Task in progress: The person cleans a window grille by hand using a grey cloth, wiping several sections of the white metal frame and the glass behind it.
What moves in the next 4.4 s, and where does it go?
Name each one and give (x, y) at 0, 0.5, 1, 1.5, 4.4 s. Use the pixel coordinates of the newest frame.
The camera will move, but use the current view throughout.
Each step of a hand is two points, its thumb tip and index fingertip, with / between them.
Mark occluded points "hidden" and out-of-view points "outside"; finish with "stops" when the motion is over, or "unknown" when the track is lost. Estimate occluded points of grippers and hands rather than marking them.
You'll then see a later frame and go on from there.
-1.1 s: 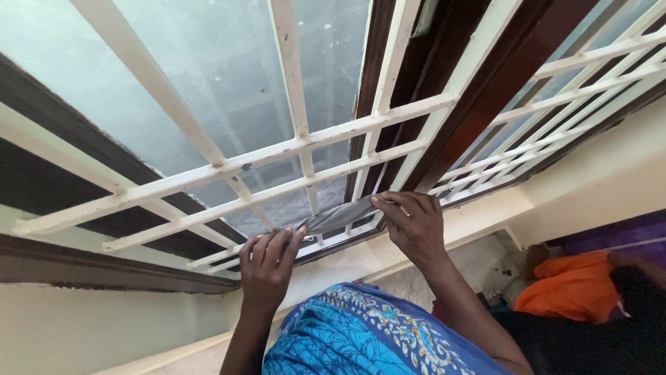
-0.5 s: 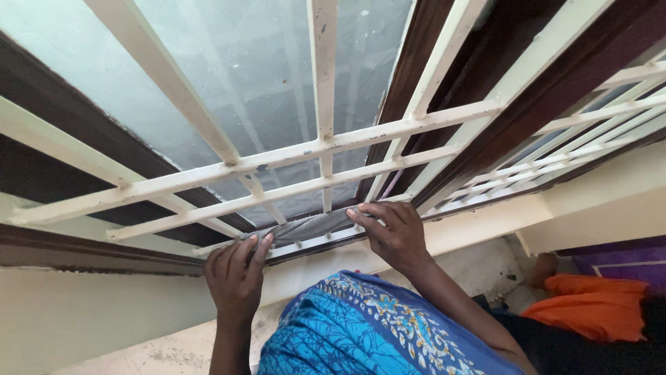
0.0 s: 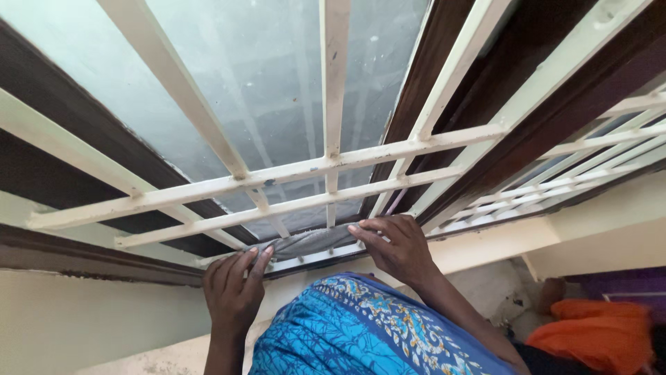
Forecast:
grey cloth: (310, 242) (376, 243) (374, 240) (385, 246) (469, 261)
left hand: (253, 263)/(267, 250) (348, 267)/(346, 237) (373, 255)/(372, 224) (366, 254)/(364, 238) unknown
right hand: (367, 240)/(351, 229) (389, 253)/(415, 220) (381, 256)/(394, 218) (391, 257)/(388, 212) (506, 280)/(519, 289)

